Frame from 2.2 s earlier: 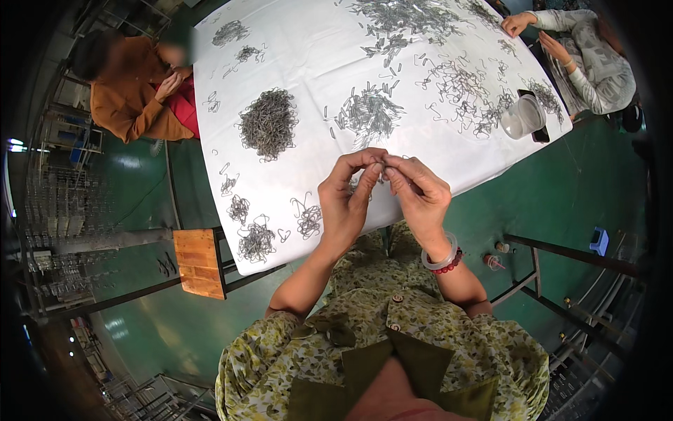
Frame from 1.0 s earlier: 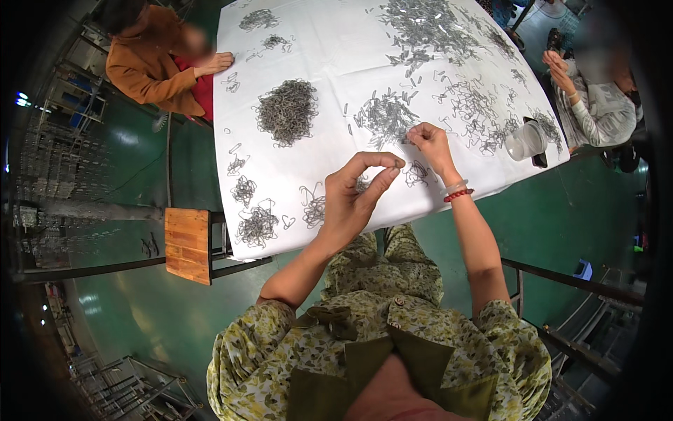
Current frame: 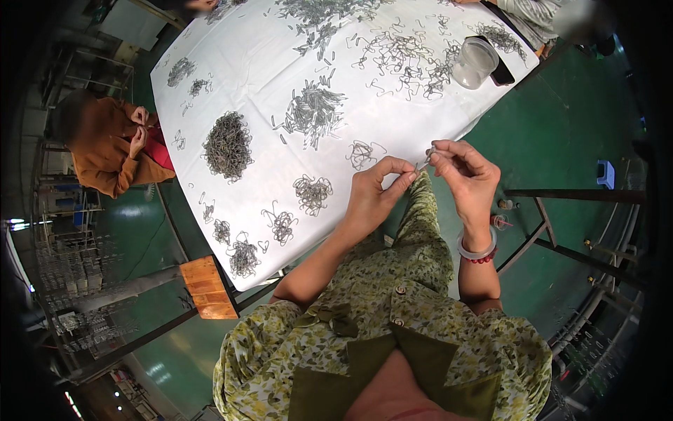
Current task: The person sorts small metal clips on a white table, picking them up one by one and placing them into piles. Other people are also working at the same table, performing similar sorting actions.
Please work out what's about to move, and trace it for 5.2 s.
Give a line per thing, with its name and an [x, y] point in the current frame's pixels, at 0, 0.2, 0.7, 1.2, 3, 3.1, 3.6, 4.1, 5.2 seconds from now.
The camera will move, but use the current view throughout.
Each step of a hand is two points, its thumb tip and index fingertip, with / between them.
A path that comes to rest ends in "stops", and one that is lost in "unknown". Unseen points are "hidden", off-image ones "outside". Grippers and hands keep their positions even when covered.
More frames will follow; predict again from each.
bunch of small metal hooks and clips: [426, 160] [427, 166] [432, 165] [452, 168] hidden hidden hidden hidden [399, 197]
left hand: [412, 176]/[409, 170] [418, 173]/[415, 167] [425, 177]/[422, 168] [383, 96]/[381, 93] [415, 234]/[416, 229] [414, 235]/[415, 230] [389, 245]/[387, 240] [391, 228]/[390, 223] [393, 209]/[393, 204]
right hand: [433, 161]/[434, 147] [435, 168]/[435, 156] [439, 165]/[442, 155] [461, 168]/[463, 159] [376, 81]/[363, 75] [362, 87]/[351, 83] [233, 210]/[234, 210] [320, 123]/[321, 118] [405, 181]/[399, 177]

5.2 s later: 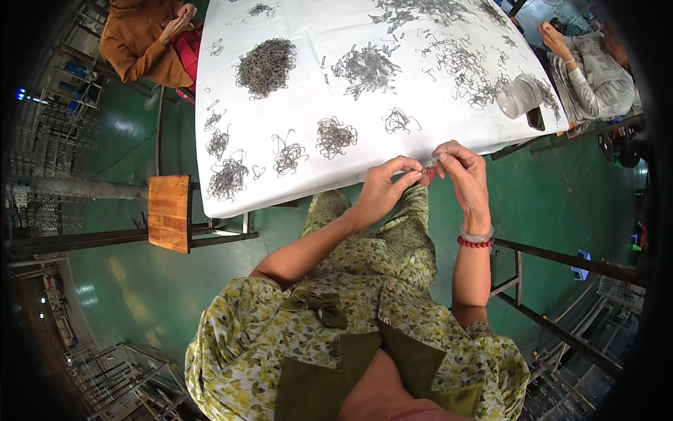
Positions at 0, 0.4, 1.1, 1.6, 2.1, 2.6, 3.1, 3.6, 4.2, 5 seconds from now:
bunch of small metal hooks and clips: [429, 167] [434, 169] [443, 166] [438, 182] [445, 187] [438, 182] [443, 189] [436, 179] [431, 177] [398, 175]
left hand: [420, 176]/[420, 173] [429, 173]/[430, 168] [436, 174]/[436, 165] [257, 93]/[253, 96] [261, 63]/[265, 68] [254, 87]/[254, 87] [272, 72]/[270, 75] [393, 147]/[391, 146] [425, 176]/[426, 171] [396, 175]/[396, 170]
right hand: [441, 153]/[436, 149] [449, 146]/[446, 137] [445, 165]/[448, 159] [444, 176]/[448, 171] [452, 180]/[456, 175] [443, 187]/[443, 179] [449, 188]/[451, 177] [441, 189]/[443, 175] [438, 182]/[444, 167] [400, 105]/[399, 102]

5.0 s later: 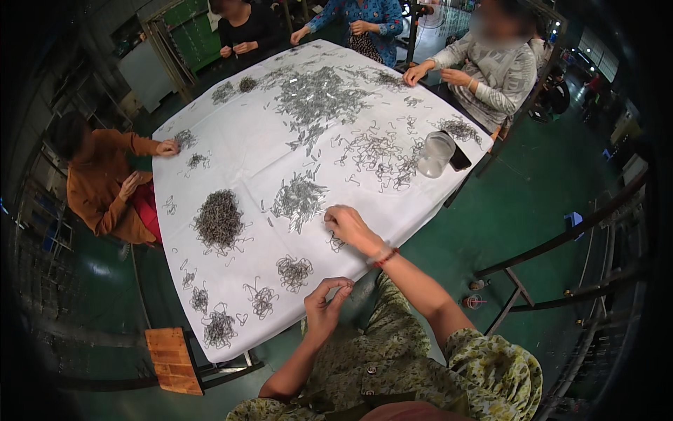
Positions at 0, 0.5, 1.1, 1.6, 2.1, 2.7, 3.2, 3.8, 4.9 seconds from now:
bunch of small metal hooks and clips: [350, 288] [357, 280] [370, 270] [370, 272] [369, 280] [366, 278] [361, 283] stops
left hand: [348, 289]/[347, 284] [355, 282]/[352, 276] [364, 278]/[365, 273] [365, 279]/[366, 274] [311, 277]/[303, 259] [241, 257]/[240, 255] [364, 291]/[363, 284] [355, 282]/[356, 279] [358, 288]/[358, 284]
right hand: [333, 223]/[331, 221] [363, 279]/[362, 273] [374, 270]/[373, 264] [376, 269]/[376, 265] [368, 279]/[368, 270] [370, 277]/[366, 265] [370, 285]/[369, 278] [365, 239]/[360, 231] [355, 199]/[352, 195]

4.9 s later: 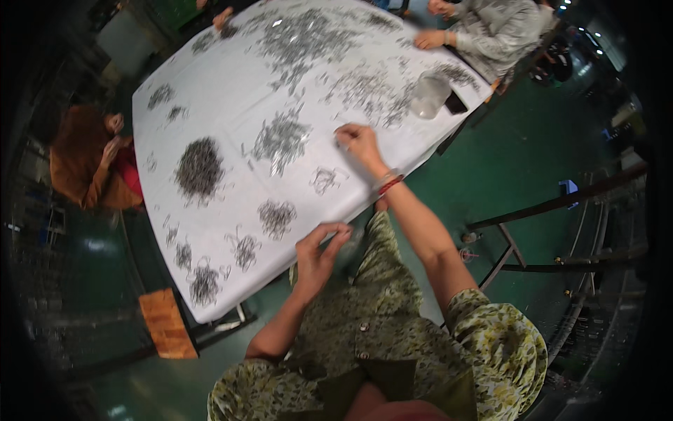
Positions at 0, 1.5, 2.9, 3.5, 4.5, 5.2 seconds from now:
bunch of small metal hooks and clips: [350, 229] [376, 217] [359, 214] [355, 209] [347, 220] [351, 216]
left hand: [344, 234]/[345, 230] [241, 187]/[239, 184] [351, 220]/[354, 215] [348, 215]/[347, 207] [326, 221]/[323, 206] [238, 192]/[237, 188]
right hand: [340, 139]/[338, 135] [388, 210]/[387, 199] [340, 142]/[341, 141] [358, 209]/[356, 201] [356, 215]/[357, 207] [354, 217]/[351, 205]

